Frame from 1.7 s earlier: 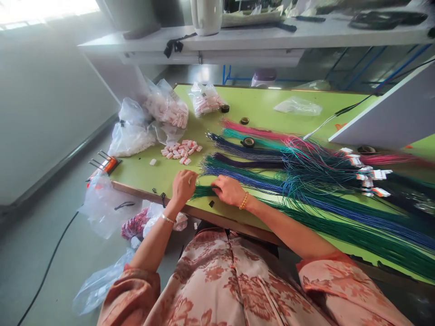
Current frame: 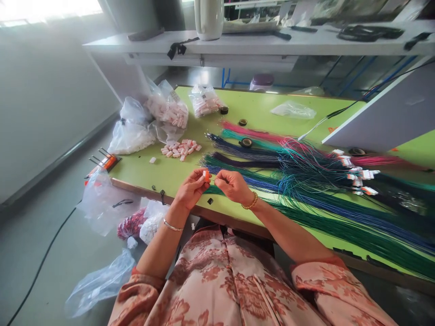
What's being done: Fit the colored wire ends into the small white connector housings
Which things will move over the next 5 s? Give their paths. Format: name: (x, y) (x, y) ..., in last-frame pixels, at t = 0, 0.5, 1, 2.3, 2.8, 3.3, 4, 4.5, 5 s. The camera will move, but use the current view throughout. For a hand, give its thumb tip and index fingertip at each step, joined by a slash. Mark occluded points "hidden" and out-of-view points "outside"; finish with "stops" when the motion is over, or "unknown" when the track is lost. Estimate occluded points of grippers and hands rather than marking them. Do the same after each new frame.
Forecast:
small white connector housing: (205, 175) (210, 177) (211, 180) (205, 182) (208, 183) (208, 179) (215, 178) (216, 180) (216, 182)
green wire: (272, 205) (275, 206) (276, 209) (270, 206) (269, 207) (268, 206) (282, 211) stops
blue wire: hidden hidden hidden (265, 187) (264, 185) (261, 187) (246, 214) stops
left hand: (206, 177)/(205, 171) (212, 179)/(211, 173) (215, 181)/(211, 178) (208, 183)/(205, 180) (212, 185)/(209, 182) (211, 181)/(209, 176) (217, 180)/(214, 174) (221, 182)/(215, 178) (221, 183)/(215, 180)
right hand: (216, 181)/(220, 187) (219, 183)/(223, 188) (216, 186)/(216, 190) (225, 171)/(225, 174) (212, 171)/(212, 173) (213, 173)/(214, 175) (223, 183)/(225, 185) (221, 184)/(225, 188) (220, 188)/(222, 190)

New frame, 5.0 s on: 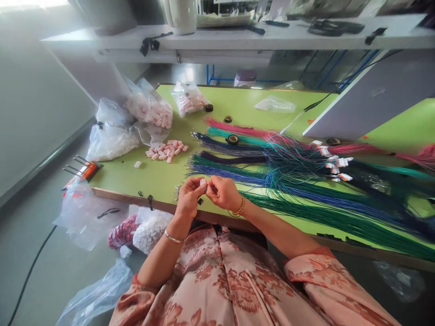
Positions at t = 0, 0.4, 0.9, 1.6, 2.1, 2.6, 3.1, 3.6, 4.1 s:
small white connector housing: (203, 183) (199, 178) (199, 179) (200, 178) (199, 179) (200, 174) (207, 172) stops
dark green wire: hidden hidden hidden (254, 166) (256, 161) (255, 169) (265, 186) (266, 189) (261, 194)
left hand: (208, 184)/(202, 181) (202, 179)/(198, 176) (202, 181)/(199, 178) (203, 181)/(201, 178) (202, 180)/(200, 177) (203, 175)/(200, 171) (209, 174)/(206, 169) stops
right hand: (208, 189)/(210, 191) (219, 165)/(220, 165) (222, 162)/(223, 162) (218, 159)/(220, 158) (221, 148)/(222, 148) (201, 159)/(203, 160) (217, 177)/(218, 177) (218, 178)/(218, 180) (214, 180)/(215, 180)

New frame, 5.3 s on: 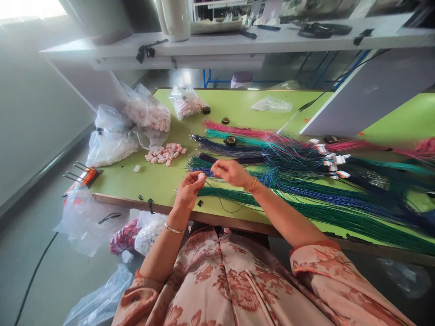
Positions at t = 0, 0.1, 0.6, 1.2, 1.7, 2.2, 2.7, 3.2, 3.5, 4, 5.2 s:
small white connector housing: (201, 176) (199, 174) (201, 176) (203, 175) (202, 175) (203, 174) (204, 174) (206, 173) (205, 171) (210, 170) (211, 173)
dark green wire: (245, 203) (244, 201) (245, 201) (244, 193) (243, 191) (244, 189) (244, 189) (242, 188) hidden hidden hidden
dark purple wire: hidden hidden hidden hidden hidden (258, 160) (255, 160) (247, 161) (255, 169) (260, 177) (260, 178)
left hand: (206, 179)/(202, 174) (203, 177)/(200, 173) (204, 178)/(201, 174) (206, 177)/(203, 175) (205, 177)/(202, 175) (206, 177)/(203, 174) (207, 176)/(204, 173) (209, 176)/(206, 172) (207, 173)/(204, 169) (212, 172)/(209, 168) (215, 173)/(210, 170)
right hand: (215, 170)/(214, 173) (223, 160)/(222, 162) (227, 164)/(225, 165) (209, 162)/(202, 162) (221, 158)/(221, 159) (225, 162)/(225, 161) (217, 157)/(216, 158) (202, 151)/(202, 153) (209, 162)/(210, 162) (218, 176)/(219, 175) (217, 173)/(217, 176)

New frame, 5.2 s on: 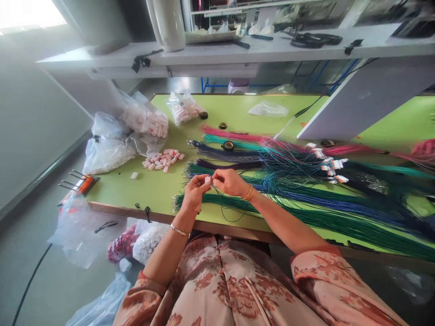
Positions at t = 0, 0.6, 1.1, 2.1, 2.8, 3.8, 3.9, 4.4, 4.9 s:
small white connector housing: (208, 180) (203, 178) (204, 177) (206, 175) (211, 166) (210, 167) (211, 167) (207, 167) (206, 168)
blue wire: (232, 221) (230, 218) (230, 217) (231, 217) (233, 209) (232, 211) (232, 211) (231, 208) (228, 206)
dark purple wire: (258, 186) (242, 181) (241, 180) (244, 179) hidden hidden hidden hidden hidden
navy wire: hidden (249, 157) (251, 157) (253, 157) (263, 170) (261, 172) (261, 172) (242, 171) (235, 167)
left hand: (212, 181)/(207, 177) (207, 179)/(203, 176) (207, 179)/(204, 176) (209, 177)/(206, 173) (213, 168)/(210, 163) (215, 167)/(210, 164) (216, 168)/(210, 165) (211, 169)/(207, 165) (209, 169)/(206, 166)
right hand: (214, 180)/(215, 183) (216, 159)/(216, 159) (218, 151)/(216, 150) (205, 150)/(204, 152) (217, 168)/(219, 170) (217, 169)/(217, 171) (217, 170)/(217, 172) (221, 144)/(219, 146) (215, 149)/(215, 150)

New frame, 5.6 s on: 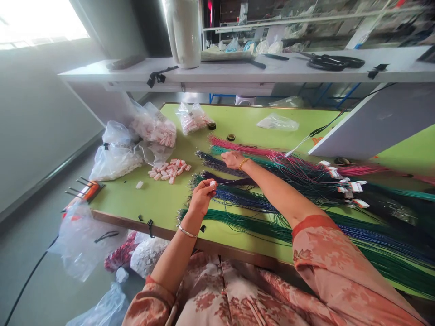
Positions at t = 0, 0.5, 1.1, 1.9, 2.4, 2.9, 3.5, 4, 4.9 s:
small white connector housing: (213, 184) (213, 184) (214, 183) (214, 186) (215, 184) (221, 182) (224, 184) (224, 182) (219, 178)
blue wire: (237, 226) (235, 226) (235, 226) (236, 230) (237, 233) (240, 232) (240, 235) (239, 234) hidden
teal wire: (258, 160) (257, 160) (257, 155) (252, 158) (263, 174) (276, 192) (276, 195) (275, 195) (249, 179)
left hand: (217, 185)/(213, 181) (216, 185)/(213, 181) (216, 186)/(214, 182) (217, 187)/(214, 183) (219, 187)/(215, 182) (224, 185)/(221, 180) (228, 186)/(223, 181) (228, 185)/(224, 180) (222, 181)/(219, 176)
right hand: (224, 161)/(224, 161) (221, 161)/(219, 162) (221, 151)/(221, 152) (198, 152)/(198, 150) (211, 170)/(213, 170) (229, 185)/(231, 186) (229, 186)/(230, 188) (229, 185)/(230, 188) (232, 145)/(232, 146)

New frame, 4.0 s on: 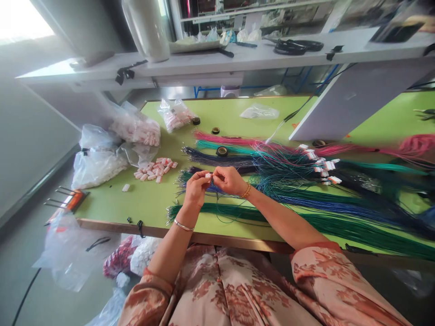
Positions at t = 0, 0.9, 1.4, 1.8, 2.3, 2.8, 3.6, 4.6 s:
small white connector housing: (208, 176) (203, 172) (203, 167) (209, 168) (212, 168) (213, 168) (207, 167) (207, 168)
teal wire: (256, 182) (232, 170) (232, 170) hidden hidden hidden hidden hidden
pink wire: hidden (252, 143) (250, 153) (262, 167) (264, 171) (262, 172) (234, 159) (232, 160)
left hand: (211, 178)/(208, 173) (206, 175)/(204, 171) (206, 169)/(202, 165) (210, 170)/(207, 165) (216, 171)/(212, 167) (216, 169)/(213, 166) (209, 168)/(207, 166) (209, 169)/(207, 166)
right hand: (214, 178)/(215, 181) (216, 139)/(216, 140) (204, 151)/(205, 152) (217, 168)/(218, 169) (218, 170)/(220, 171) (218, 169)/(218, 171) (222, 140)/(221, 140) (210, 130)/(211, 129)

